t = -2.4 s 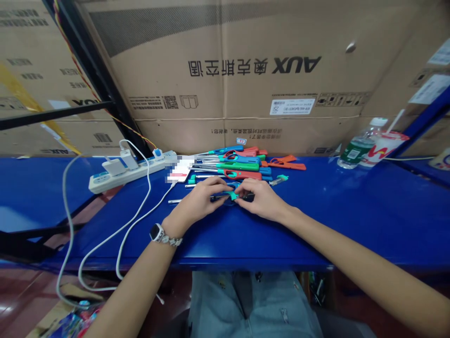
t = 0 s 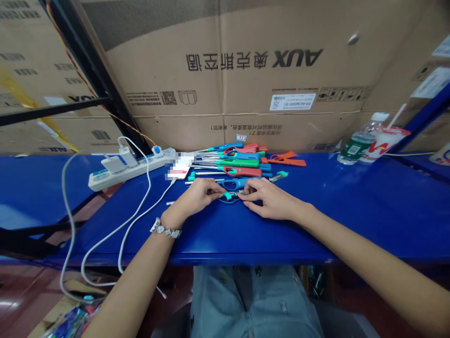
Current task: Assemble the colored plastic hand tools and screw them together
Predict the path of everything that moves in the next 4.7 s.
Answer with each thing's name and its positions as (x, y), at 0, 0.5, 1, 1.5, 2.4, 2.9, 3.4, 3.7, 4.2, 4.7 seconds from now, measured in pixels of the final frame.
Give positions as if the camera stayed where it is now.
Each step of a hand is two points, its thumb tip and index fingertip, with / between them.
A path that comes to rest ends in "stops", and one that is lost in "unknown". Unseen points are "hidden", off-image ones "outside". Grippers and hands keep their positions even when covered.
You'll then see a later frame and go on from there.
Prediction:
left hand: (222, 195)/(228, 195) (226, 195)/(229, 195) (226, 197)/(225, 193) (223, 201)/(225, 203) (225, 199)/(224, 203) (222, 198)/(226, 199) (226, 184)/(228, 181) (225, 184)/(229, 181) (223, 183)/(226, 184) (222, 183)/(224, 180)
right hand: (245, 203)/(237, 202) (245, 202)/(237, 203) (227, 199)/(229, 197) (231, 196)/(231, 197) (233, 194)/(234, 197) (234, 205)/(231, 191) (248, 182)/(245, 179) (246, 186)/(245, 180) (245, 183)/(245, 182) (244, 184)/(244, 187)

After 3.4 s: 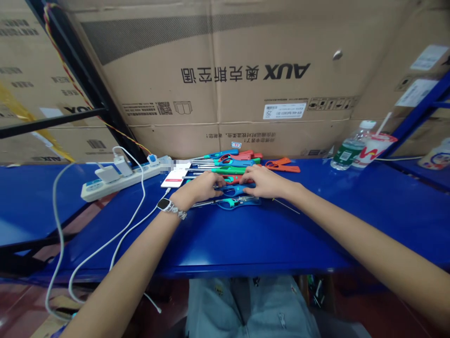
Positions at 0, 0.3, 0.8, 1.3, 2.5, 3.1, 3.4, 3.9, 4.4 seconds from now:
blue plastic cover shell: (234, 190) (235, 189) (231, 191) (230, 191) (226, 204) (228, 204) (230, 205) (235, 204) (234, 204)
left hand: (221, 192)/(224, 189) (221, 192)/(225, 188) (218, 192)/(221, 193) (217, 191)/(220, 189) (221, 211)/(223, 197) (228, 210)/(228, 197) (235, 210)/(232, 201) stops
right hand: (243, 190)/(240, 187) (242, 193)/(240, 188) (240, 191)/(240, 190) (240, 192)/(239, 195) (237, 207)/(232, 197) (239, 207)/(232, 199) (241, 208)/(230, 199) (243, 207)/(232, 198) (240, 207)/(234, 198)

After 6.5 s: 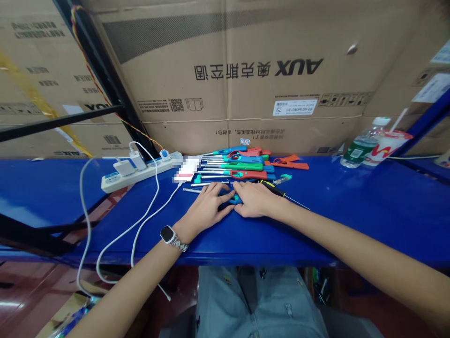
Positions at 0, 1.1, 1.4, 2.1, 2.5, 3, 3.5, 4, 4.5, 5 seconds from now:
blue lighter body with metal tube: (235, 200) (236, 184) (179, 211) (171, 197) (201, 179) (224, 182) (227, 184) (234, 187) stops
blue plastic cover shell: (236, 198) (237, 190) (175, 231) hidden hidden hidden hidden hidden hidden hidden
small teal collar: (198, 178) (198, 178) (198, 178) (200, 174) (255, 157) (272, 163) (259, 173) (244, 182) (239, 183) (235, 184)
left hand: (234, 206)/(237, 194) (242, 163)/(246, 172) (198, 187)/(185, 198) (180, 191)/(184, 198) (215, 175)/(214, 178) (237, 180)/(236, 179) (238, 183)/(237, 180) (237, 189)/(238, 176) (233, 189)/(237, 175) (234, 190)/(242, 176)
right hand: (236, 205)/(235, 194) (230, 194)/(235, 187) (223, 187)/(227, 196) (196, 173)/(199, 174) (251, 153)/(253, 160) (272, 159)/(276, 165) (260, 171)/(264, 171) (246, 182)/(250, 181) (241, 180)/(246, 183) (236, 185)/(242, 183)

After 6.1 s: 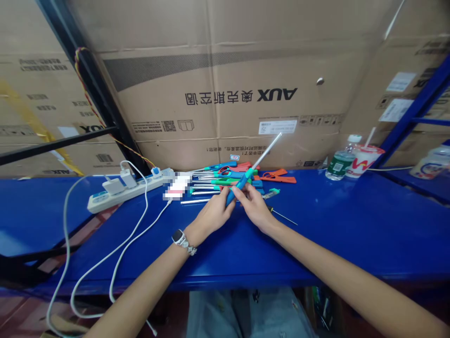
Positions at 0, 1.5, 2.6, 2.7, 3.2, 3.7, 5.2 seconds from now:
blue lighter body with metal tube: (233, 192) (223, 211) (238, 213) (238, 214) (231, 219) (234, 218) (230, 216)
blue plastic cover shell: (231, 195) (228, 210) (243, 211) (243, 212) (237, 216) stops
small teal collar: (249, 173) (211, 205) hidden hidden hidden hidden hidden
black and yellow screwdriver: (276, 212) (276, 212) (256, 186) (257, 184) (264, 182) (268, 181) (254, 178)
left hand: (234, 201)/(236, 195) (202, 216)/(203, 220) (243, 219)/(244, 210) (241, 216)/(243, 210) (238, 211)/(236, 208) (242, 215)/(239, 209) (243, 221)/(238, 209)
right hand: (234, 186)/(232, 190) (224, 219)/(223, 207) (249, 185)/(254, 187) (250, 184)/(254, 185) (254, 184)/(263, 182) (256, 181)/(263, 178) (243, 182)/(248, 175)

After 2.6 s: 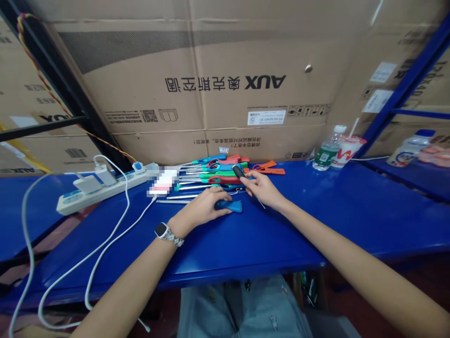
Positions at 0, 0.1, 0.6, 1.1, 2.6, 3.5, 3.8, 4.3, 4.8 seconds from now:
blue lighter body with metal tube: (225, 207) (225, 207) (218, 213) (222, 211) (218, 209) (219, 210) (218, 210) (214, 212) (214, 212)
blue plastic cover shell: (231, 205) (232, 205) (225, 209) (227, 208) (224, 207) (224, 207) (224, 207) (220, 209) (220, 209)
black and yellow screwdriver: (244, 178) (245, 176) (252, 173) (256, 172) (241, 169) (234, 174) (233, 173) (233, 174) (232, 170)
left hand: (233, 212)/(233, 203) (230, 209)/(232, 203) (227, 204)/(225, 202) (230, 208)/(228, 203) (233, 214)/(227, 202) (230, 214)/(225, 206) (230, 213)/(224, 206) (229, 191)/(226, 183) (237, 164)/(238, 162)
right hand: (238, 178)/(243, 180) (239, 177)/(243, 178) (242, 177)/(252, 174) (244, 173)/(252, 170) (230, 174)/(236, 167) (223, 183)/(229, 176) (221, 184)/(227, 180) stops

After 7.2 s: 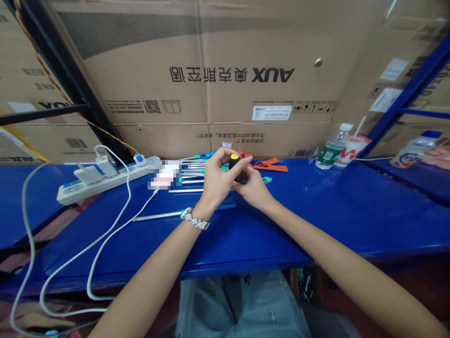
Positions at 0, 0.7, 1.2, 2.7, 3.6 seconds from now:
blue lighter body with metal tube: (219, 206) (219, 206) (219, 206) (219, 203) (241, 191)
blue plastic cover shell: (225, 202) (225, 202) (225, 202) (225, 200) (246, 188)
left hand: (253, 158)/(243, 158) (247, 156)/(253, 157) (246, 153)/(251, 148) (231, 206)/(225, 199) (246, 198)/(246, 186)

